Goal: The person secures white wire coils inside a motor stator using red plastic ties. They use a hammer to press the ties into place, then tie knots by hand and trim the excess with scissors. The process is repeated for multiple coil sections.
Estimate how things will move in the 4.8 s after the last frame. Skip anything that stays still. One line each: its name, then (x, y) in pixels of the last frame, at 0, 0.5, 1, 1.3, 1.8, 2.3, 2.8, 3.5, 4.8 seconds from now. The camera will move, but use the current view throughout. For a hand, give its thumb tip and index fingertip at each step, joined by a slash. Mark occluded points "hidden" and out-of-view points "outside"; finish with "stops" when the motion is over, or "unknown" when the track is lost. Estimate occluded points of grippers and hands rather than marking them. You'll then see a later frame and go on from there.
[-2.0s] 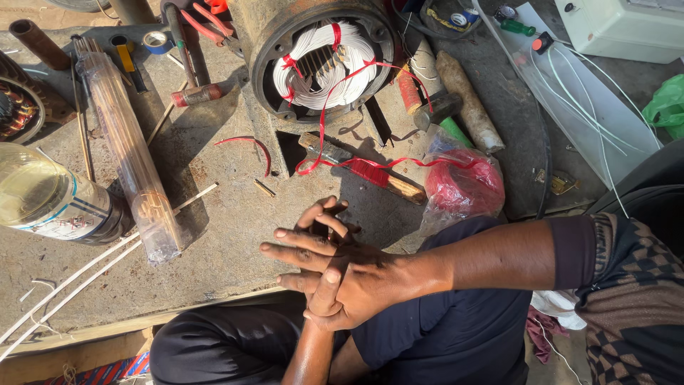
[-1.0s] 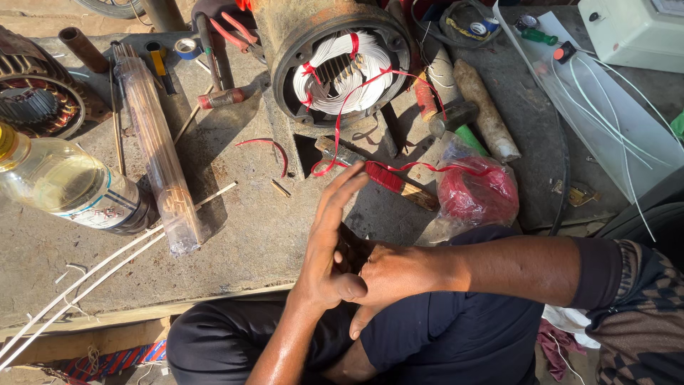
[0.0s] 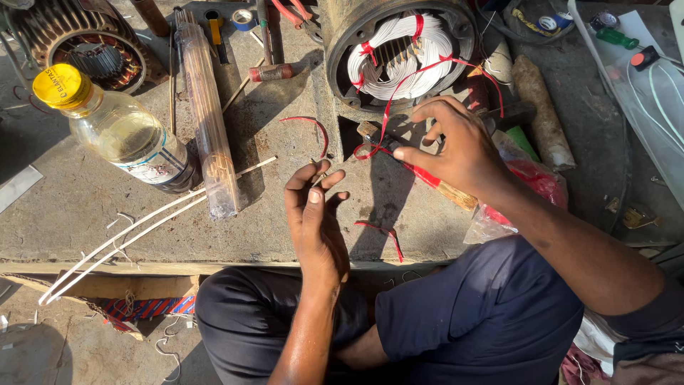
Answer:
red-handled pliers: (299, 16) (299, 16) (299, 16) (299, 16) (299, 16) (299, 16) (282, 11) (247, 47) (577, 244)
long red plastic tie ribbon: (386, 115) (386, 115) (386, 115) (386, 115) (386, 115) (386, 115) (386, 115) (386, 115) (461, 127)
left hand: (316, 190)/(312, 170) (356, 190)/(344, 185) (358, 189)/(350, 191) (357, 193)/(351, 196) (358, 196)/(351, 200) (287, 86)/(289, 98) (293, 12)/(288, 25) (263, 84)/(259, 113) (465, 75)/(427, 63)
right hand: (395, 159)/(408, 115) (366, 117)/(382, 67) (387, 110)/(378, 82) (377, 102)/(381, 81) (374, 106)/(378, 86) (377, 112)/(373, 89) (381, 110)/(379, 79) (464, 198)/(435, 162) (547, 294)/(541, 274)

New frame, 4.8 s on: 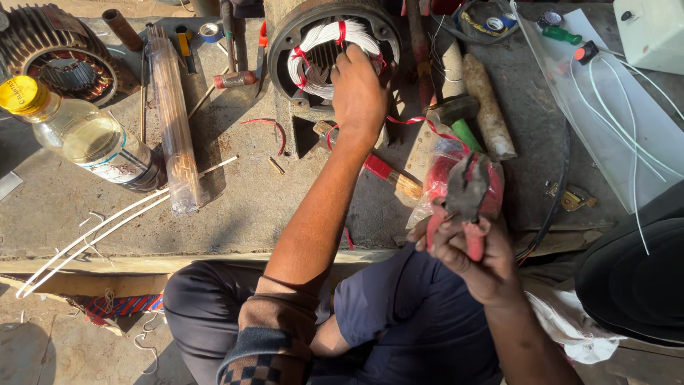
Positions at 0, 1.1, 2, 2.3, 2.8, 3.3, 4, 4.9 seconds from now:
red-handled pliers: (462, 209) (440, 103) (480, 162) (468, 126) (412, 94) (403, 83) stops
long red plastic tie ribbon: (401, 121) (404, 132) stops
left hand: (393, 73)/(359, 63) (366, 82)/(384, 91) (370, 88)/(385, 92) (373, 92)/(382, 89) (369, 92)/(370, 90) (371, 97)/(373, 83) (374, 97)/(372, 86) (370, 97)/(377, 88)
right hand: (442, 256)/(441, 240) (455, 122)/(444, 116) (486, 176)/(477, 166) (473, 155)/(466, 142) (426, 117)/(415, 103) (420, 112)/(414, 90) (426, 125)/(442, 90) (419, 113)/(421, 95)

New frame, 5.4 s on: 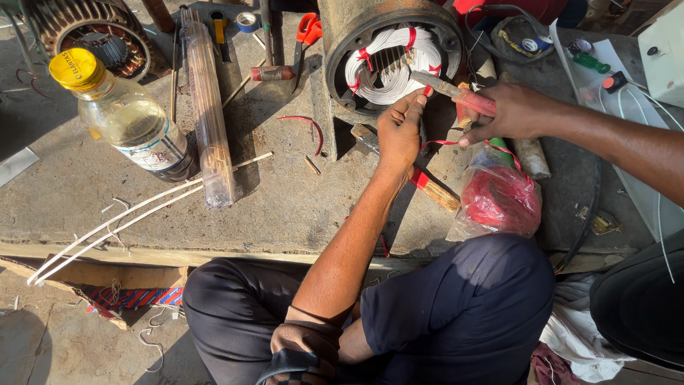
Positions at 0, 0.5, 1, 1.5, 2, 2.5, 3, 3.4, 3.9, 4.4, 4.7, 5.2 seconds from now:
red-handled pliers: (457, 94) (462, 106) (480, 80) (447, 100) stops
long red plastic tie ribbon: (444, 142) (446, 157) (405, 199) (405, 199) (362, 186) (386, 179) (420, 164) (422, 164) (417, 132) (412, 130) (409, 127) (405, 149)
short red ribbon offcut: hidden (424, 116) (320, 152) (313, 158) (321, 176) (240, 115) stops
left hand: (424, 99)/(432, 91) (413, 124)/(424, 123) (311, 168)/(320, 167) (313, 169)/(332, 163) (332, 161)/(363, 143) (364, 168)/(362, 159) (417, 134)/(414, 128) (417, 113)/(404, 91) (421, 100)/(406, 67) (409, 108)/(398, 76) (401, 100)/(391, 82) (416, 76)/(403, 51)
right hand: (472, 146)/(487, 121) (477, 137)/(471, 116) (481, 97)/(485, 95) (435, 149)/(441, 138) (357, 203)/(363, 191) (390, 185)/(389, 180) (425, 156)/(427, 145) (439, 128)/(436, 131) (432, 99)/(435, 103) (426, 99)/(425, 96) (419, 104)/(414, 102) (415, 121)/(414, 84)

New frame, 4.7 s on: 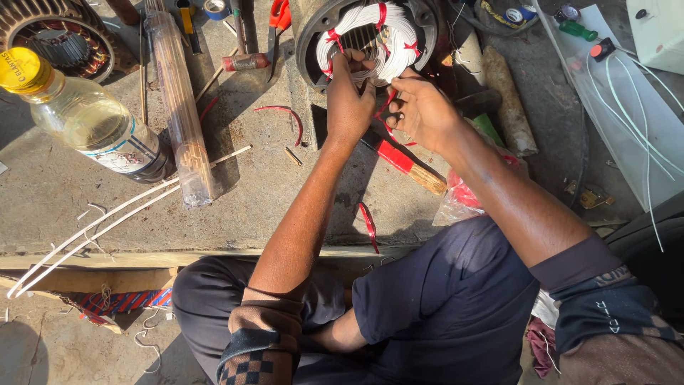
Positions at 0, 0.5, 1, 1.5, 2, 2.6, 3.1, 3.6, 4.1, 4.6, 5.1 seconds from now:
long red plastic tie ribbon: (387, 107) (384, 130) (379, 121) (379, 114) (398, 93) (394, 89) (389, 97) (393, 96) (390, 96) (392, 99) (406, 75)
left hand: (374, 78)/(362, 60) (388, 51)/(371, 24) (381, 58)/(375, 23) (392, 49)/(390, 39) (403, 104)/(403, 86) (379, 57)/(371, 31) (386, 62)/(384, 43) (390, 65)/(386, 44) (381, 63)/(365, 37) (378, 66)/(361, 46) (381, 59)/(365, 60)
right hand: (394, 82)/(389, 79) (390, 101)/(387, 59) (393, 100)/(385, 62) (390, 94)/(385, 64) (403, 98)/(406, 53) (413, 87)/(404, 86) (407, 99)/(402, 100) (416, 95)/(407, 102) (404, 75)/(404, 82) (401, 74)/(397, 68) (396, 78)/(394, 79)

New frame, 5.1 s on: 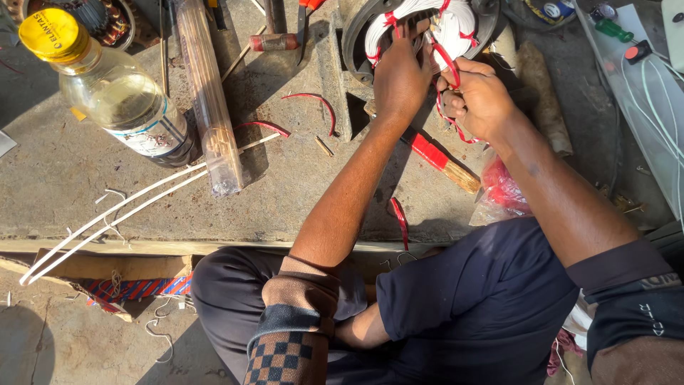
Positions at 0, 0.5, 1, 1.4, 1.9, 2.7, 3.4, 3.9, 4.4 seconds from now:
long red plastic tie ribbon: (451, 71) (444, 75) (452, 67) (448, 72) (455, 47) (465, 74) (465, 81) (445, 93) (448, 94)
left hand: (429, 51)/(410, 53) (436, 49)/(435, 30) (442, 41)/(439, 24) (439, 39)/(440, 26) (448, 51)/(443, 30) (430, 70)/(439, 25) (439, 95)/(453, 57) (434, 99)/(445, 66) (429, 93)/(439, 81)
right hand: (445, 72)/(443, 73) (446, 82)/(445, 70) (450, 71)/(455, 76) (450, 68)/(447, 70) (491, 60)/(454, 66) (494, 85)/(508, 76) (460, 87)/(454, 80) (457, 81)/(459, 91) (459, 66)/(465, 68)

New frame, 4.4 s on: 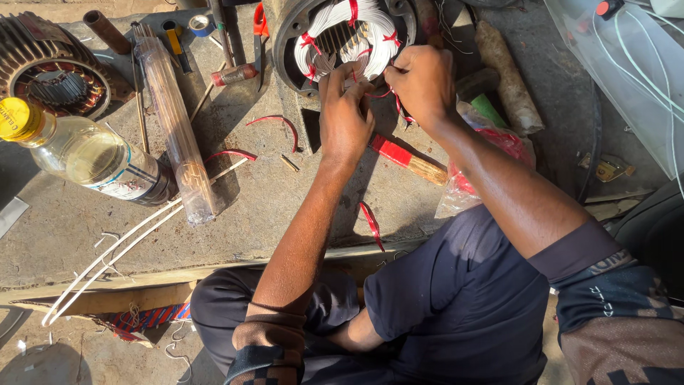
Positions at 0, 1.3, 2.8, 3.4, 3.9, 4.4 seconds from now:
long red plastic tie ribbon: (383, 94) (376, 76) (382, 59) (363, 61) (405, 111) (393, 95)
left hand: (363, 97)/(369, 84) (361, 43)/(357, 26) (362, 53)/(359, 56) (336, 77)/(342, 89) (406, 138)/(396, 141) (375, 74)/(398, 86)
right hand: (388, 66)/(395, 66) (386, 76)/(375, 72) (379, 89)/(385, 94) (389, 65)/(387, 83) (390, 79)/(389, 103) (389, 106)/(395, 124)

